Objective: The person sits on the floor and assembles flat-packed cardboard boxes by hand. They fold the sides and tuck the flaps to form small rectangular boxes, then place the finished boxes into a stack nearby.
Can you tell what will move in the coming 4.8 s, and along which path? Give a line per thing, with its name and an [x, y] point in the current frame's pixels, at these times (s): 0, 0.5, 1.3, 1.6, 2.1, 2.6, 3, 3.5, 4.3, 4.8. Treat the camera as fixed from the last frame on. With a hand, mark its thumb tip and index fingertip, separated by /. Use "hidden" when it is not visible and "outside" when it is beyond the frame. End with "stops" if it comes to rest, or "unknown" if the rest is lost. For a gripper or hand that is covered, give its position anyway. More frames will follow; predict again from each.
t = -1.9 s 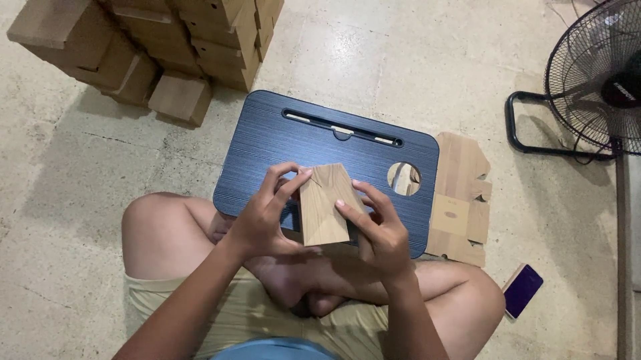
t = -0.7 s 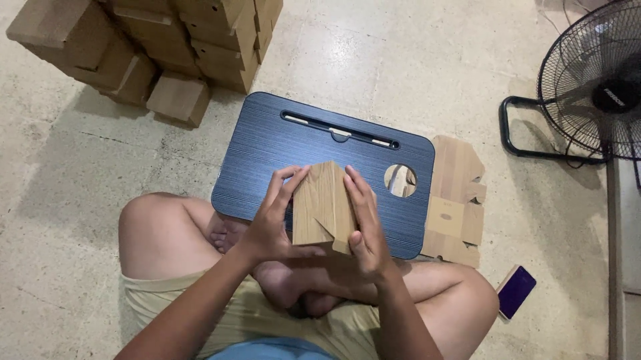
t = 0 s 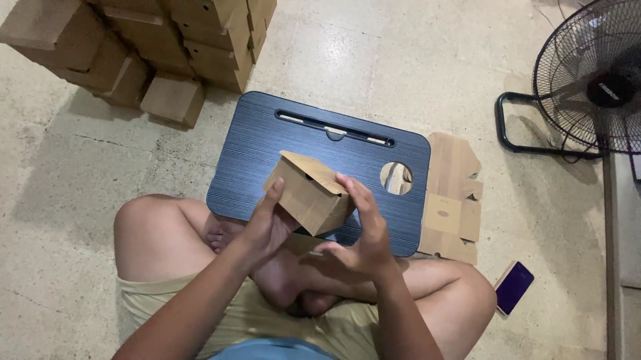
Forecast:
folded brown cardboard box: [311, 193] [302, 191] [16, 20] outside outside outside stops
die-cut cardboard box blank: [451, 199] [451, 199] [451, 199] [451, 199] [451, 199] [451, 199] [451, 199] [443, 190] [437, 194] [440, 195]
left hand: [277, 175]/[305, 174] [278, 197]/[278, 158] [128, 191]/[153, 175] [147, 181]/[163, 174] [146, 181]/[164, 171] [212, 194]/[210, 193] [313, 207]/[310, 206] [357, 204]/[356, 204] [349, 204]/[348, 204] [347, 204]/[348, 202]
right hand: [310, 250]/[348, 181] [333, 253]/[329, 184] [28, 55]/outside outside [6, 25]/outside [201, 168]/[192, 138] [441, 175]/[450, 151] [445, 211]/[483, 216] [448, 216]/[482, 219] [477, 221]/[478, 223]

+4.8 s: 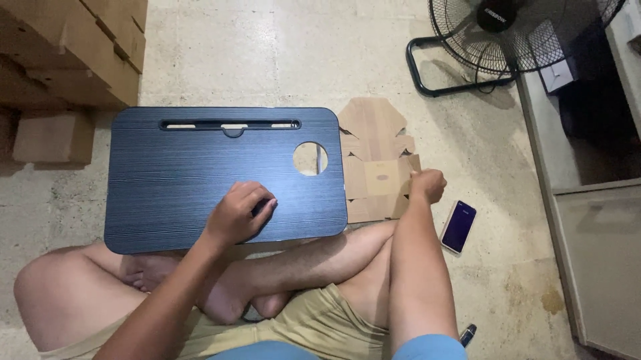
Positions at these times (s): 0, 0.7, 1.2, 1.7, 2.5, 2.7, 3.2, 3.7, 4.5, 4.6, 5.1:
die-cut cardboard box blank: [379, 162] [367, 149] [222, 179] [239, 182] [233, 186] [245, 185] [273, 186] [213, 190] [220, 194] stops
left hand: [274, 202]/[274, 201] [269, 227]/[268, 228] [240, 218]/[232, 194] [233, 210]/[221, 169] [247, 214]/[233, 173] [249, 213]/[234, 172] [186, 201]/[187, 178] [143, 176]/[176, 167] [178, 196]/[159, 179] [180, 197]/[158, 180] [182, 179]/[182, 173]
right hand: [417, 176]/[418, 179] [363, 165]/[363, 176] [264, 258]/[268, 228] [294, 187]/[312, 143] [271, 208]/[274, 167] [312, 196]/[312, 153] [349, 166]/[344, 152] [210, 223]/[231, 169] [227, 237]/[246, 186] [221, 237]/[235, 186] [225, 222]/[238, 183]

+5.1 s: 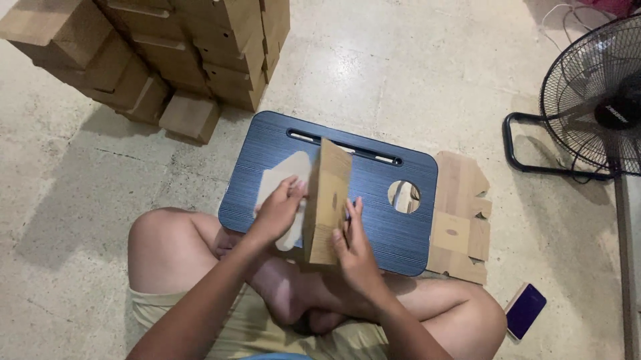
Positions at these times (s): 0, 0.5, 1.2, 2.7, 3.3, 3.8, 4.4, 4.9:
die-cut cardboard box blank: [319, 203] [321, 209] [329, 201] [326, 200] [344, 203] [339, 199] [326, 196] [322, 199]
left hand: [303, 182]/[296, 176] [342, 237]/[345, 217] [334, 231]/[343, 208] [238, 169]/[236, 169] [342, 235]/[323, 196] [289, 210]/[297, 175] [334, 260]/[349, 215] [325, 262]/[342, 218]
right hand: [331, 231]/[346, 199] [419, 204]/[441, 185] [392, 238]/[392, 216] [387, 236]/[367, 217] [381, 232]/[367, 213] [386, 237]/[366, 216] [377, 293]/[368, 222] [387, 242]/[375, 216]

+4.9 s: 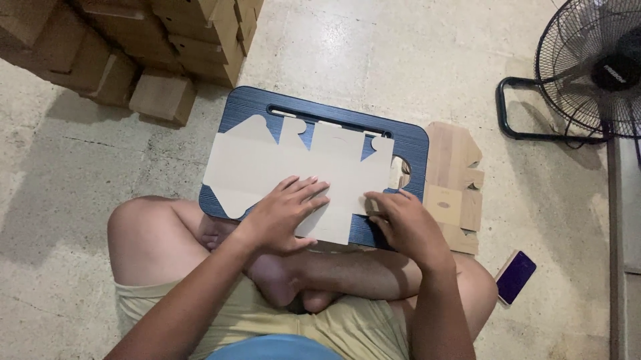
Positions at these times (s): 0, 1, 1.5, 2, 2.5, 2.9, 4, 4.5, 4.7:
left hand: [315, 245]/[330, 199] [325, 241]/[330, 202] [325, 239]/[329, 201] [326, 237]/[330, 202] [330, 234]/[331, 200] [329, 228]/[328, 204] [263, 188]/[265, 175] [266, 186]/[264, 176] [257, 178]/[262, 175]
right hand: [378, 221]/[364, 195] [388, 175]/[378, 169] [399, 165]/[370, 164] [333, 143]/[328, 131] [355, 146]/[346, 134] [347, 194]/[339, 169] [298, 165]/[297, 118] [287, 186]/[298, 168] [291, 153]/[291, 145]

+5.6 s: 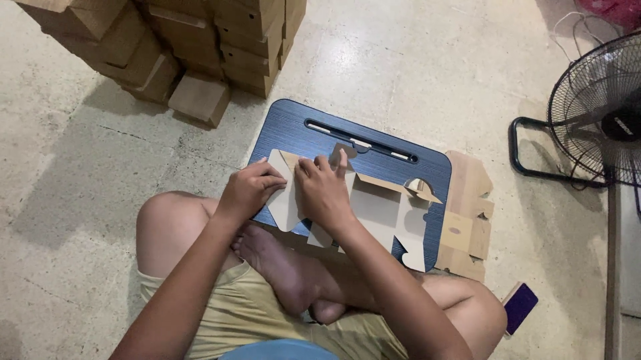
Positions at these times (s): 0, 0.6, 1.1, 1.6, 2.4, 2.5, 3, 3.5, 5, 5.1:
die-cut cardboard box blank: [349, 206] [349, 204] [350, 204] [350, 200] [350, 198] [349, 196] [352, 197] [350, 201] [357, 190] [358, 191]
left hand: [286, 184]/[286, 183] [280, 184]/[281, 185] [280, 185]/[281, 185] [296, 200]/[286, 181] [297, 197]/[286, 179] [298, 196]/[286, 179] [297, 196]/[286, 175] [356, 273]/[370, 225] [370, 212]/[373, 213] [369, 216]/[371, 213]
right hand: [308, 186]/[298, 170] [290, 210]/[286, 193] [298, 238]/[309, 187] [332, 212]/[336, 207] [377, 244]/[367, 221] [381, 228]/[378, 212] [384, 242]/[382, 200] [411, 293]/[418, 238] [393, 225]/[389, 211] [399, 228]/[392, 214]

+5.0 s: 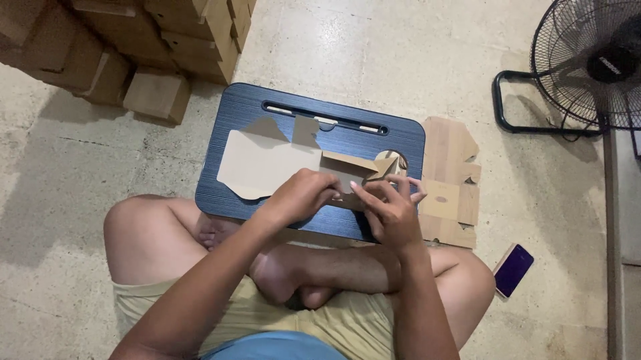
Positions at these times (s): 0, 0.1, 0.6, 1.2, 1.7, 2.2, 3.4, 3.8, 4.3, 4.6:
die-cut cardboard box blank: [319, 171] [319, 171] [315, 170] [312, 171] [313, 168] [318, 168] [329, 157] stops
left hand: [334, 192]/[338, 194] [333, 197]/[336, 193] [324, 194]/[329, 199] [278, 211]/[286, 204] [322, 195]/[322, 194] [334, 196]/[334, 195] [312, 194]/[305, 179] [297, 214]/[300, 181] [274, 181]/[273, 179] [265, 176]/[264, 175]
right hand: [362, 203]/[354, 189] [368, 205]/[356, 192] [354, 203]/[355, 207] [355, 198]/[356, 200] [354, 199]/[353, 201] [353, 199]/[353, 200] [344, 212]/[342, 199] [321, 197]/[307, 178] [327, 188]/[317, 190] [330, 183]/[322, 177]

